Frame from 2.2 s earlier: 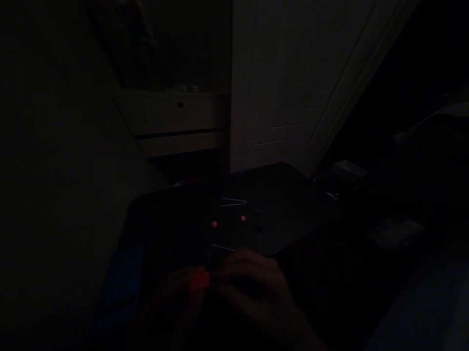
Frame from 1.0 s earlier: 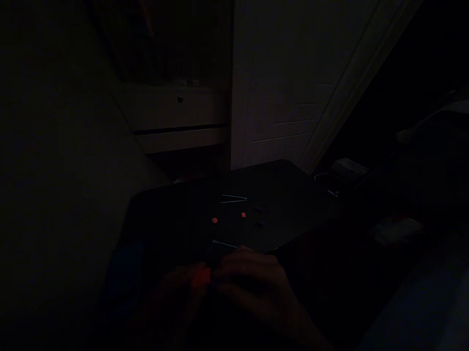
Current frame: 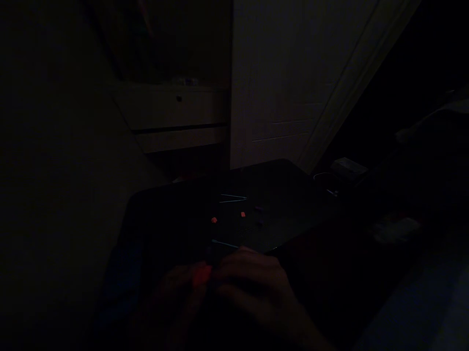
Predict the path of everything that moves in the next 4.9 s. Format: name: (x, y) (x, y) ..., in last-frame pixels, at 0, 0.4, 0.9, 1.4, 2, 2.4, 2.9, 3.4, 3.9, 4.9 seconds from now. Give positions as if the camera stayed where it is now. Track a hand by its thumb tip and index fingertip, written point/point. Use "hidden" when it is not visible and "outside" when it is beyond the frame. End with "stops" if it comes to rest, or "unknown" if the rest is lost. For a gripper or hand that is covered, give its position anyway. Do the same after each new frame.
small purple toy block: (214, 277) (215, 276) (217, 276) (221, 273) (227, 269) (230, 267) (223, 267) (214, 279) (214, 279) hidden
left hand: (197, 280)/(200, 273) (198, 281)/(201, 272) (197, 285)/(199, 275) (195, 288)/(197, 279) (197, 285)/(198, 279) (189, 274)/(186, 265) (191, 283)/(188, 275) (192, 289)/(195, 281) (195, 289)/(196, 283) (198, 283)/(200, 276)
right hand: (216, 291)/(208, 281) (218, 284)/(213, 275) (218, 283)/(212, 277) (220, 281)/(213, 275) (219, 282)/(212, 276) (222, 277)/(223, 263) (221, 269)/(219, 263) (218, 280)/(215, 275) (218, 286)/(213, 279) (219, 289)/(211, 281)

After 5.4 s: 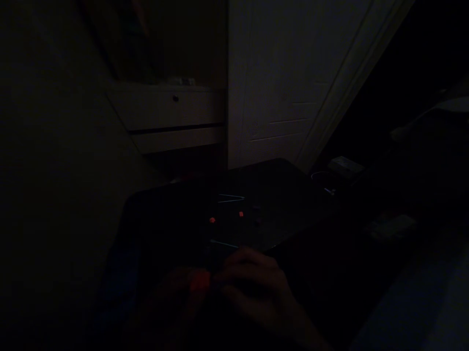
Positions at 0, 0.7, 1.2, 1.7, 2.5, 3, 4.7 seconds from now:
small purple toy block: hidden (214, 284) (215, 283) (214, 282) (204, 279) (200, 278) hidden
small dark toy block: (256, 208) (256, 208) (256, 208) (256, 208) (256, 208) (256, 208) (209, 264)
left hand: (197, 284)/(197, 279) (201, 287)/(199, 280) (202, 287)/(198, 278) (196, 291)/(193, 280) (203, 284)/(198, 279) (208, 280)/(205, 276) unknown
right hand: (220, 290)/(211, 282) (219, 294)/(212, 284) (217, 297)/(210, 285) (216, 299)/(213, 271) (218, 300)/(211, 267) (264, 229)/(254, 221) (207, 273)/(208, 260)

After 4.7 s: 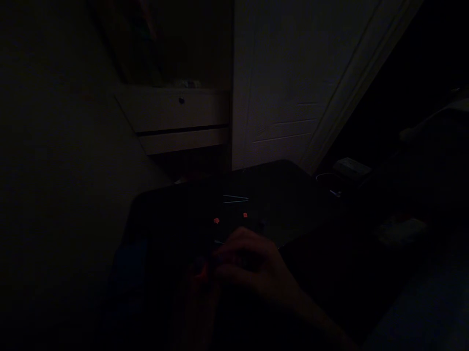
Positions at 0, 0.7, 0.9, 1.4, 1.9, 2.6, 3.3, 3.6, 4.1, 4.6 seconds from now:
orange toy block assembly: hidden (204, 272) (204, 274) (209, 278) (211, 280) (207, 273) (187, 268) stops
right hand: (212, 272)/(213, 259) (219, 283)/(211, 259) (215, 287)/(209, 272) (223, 288)/(216, 279) (222, 284)/(215, 279) (228, 272)/(224, 266) (233, 259)/(228, 259) (231, 260)/(223, 256) (227, 259)/(222, 258) (226, 260)/(219, 256)

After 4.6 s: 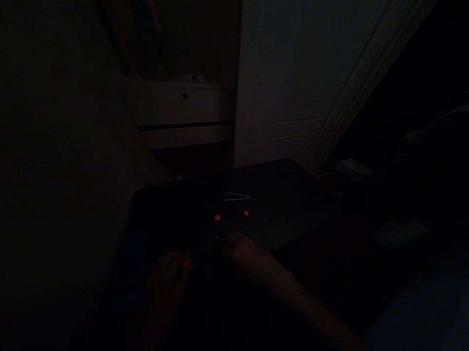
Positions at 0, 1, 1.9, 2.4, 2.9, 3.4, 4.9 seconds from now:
orange toy block assembly: (186, 264) (193, 255) (196, 257) (206, 268) (208, 269) (208, 268) (186, 264)
left hand: (190, 261)/(194, 256) (194, 249)/(199, 247) (198, 258)/(197, 253) (206, 269)/(204, 264) (207, 269)/(205, 264) (209, 268)/(207, 263) (187, 262)/(192, 253)
right hand: (226, 257)/(219, 252) (230, 260)/(220, 255) (225, 261)/(219, 256) (219, 276)/(210, 266) (220, 274)/(213, 266) (221, 276)/(213, 267) (230, 256)/(225, 254)

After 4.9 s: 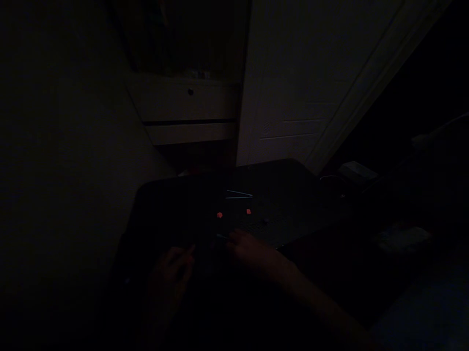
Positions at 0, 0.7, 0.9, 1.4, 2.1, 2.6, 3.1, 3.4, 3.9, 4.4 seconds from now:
orange toy block assembly: (188, 258) (195, 262) (197, 260) (198, 259) (198, 264) (204, 270) (205, 269) (207, 266) (166, 267) (155, 269)
left hand: (189, 256)/(194, 248) (196, 259)/(201, 253) (198, 257)/(203, 251) (197, 256)/(203, 252) (197, 263)/(193, 260) (206, 270)/(203, 267) (208, 270)/(204, 266) (208, 266)/(205, 265) (153, 262)/(154, 264) (147, 262)/(146, 268)
right hand: (231, 253)/(226, 251) (221, 252)/(217, 251) (216, 257)/(214, 256) (215, 256)/(213, 255) (216, 271)/(213, 263) (217, 278)/(212, 270) (217, 280)/(210, 268) (215, 283)/(208, 262) (232, 255)/(222, 243) (229, 256)/(220, 250)

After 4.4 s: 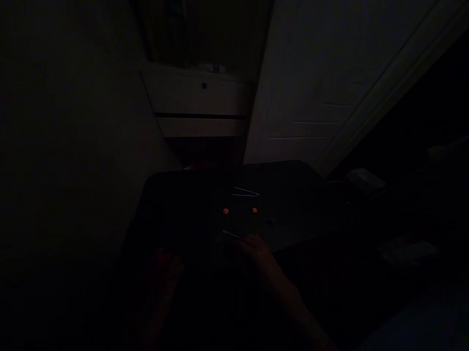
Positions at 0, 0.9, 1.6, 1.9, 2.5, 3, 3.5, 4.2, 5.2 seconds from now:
orange toy block assembly: (162, 257) (159, 259) (171, 255) (184, 258) (191, 260) (196, 256) (200, 255) (198, 257) (199, 261)
left hand: (155, 250)/(154, 255) (157, 248)/(157, 254) (164, 245)/(171, 236) (171, 258)/(177, 254) (187, 277)/(180, 266) (181, 256)/(189, 242) (183, 254)/(192, 240) (186, 244)/(196, 230) (189, 246)/(198, 233)
right hand: (234, 251)/(226, 245) (202, 260)/(199, 258) (201, 247)/(198, 235) (195, 257)/(189, 236) (200, 259)/(192, 239) (203, 255)/(195, 226) (199, 260)/(197, 249) (195, 268)/(189, 252) (206, 262)/(195, 240)

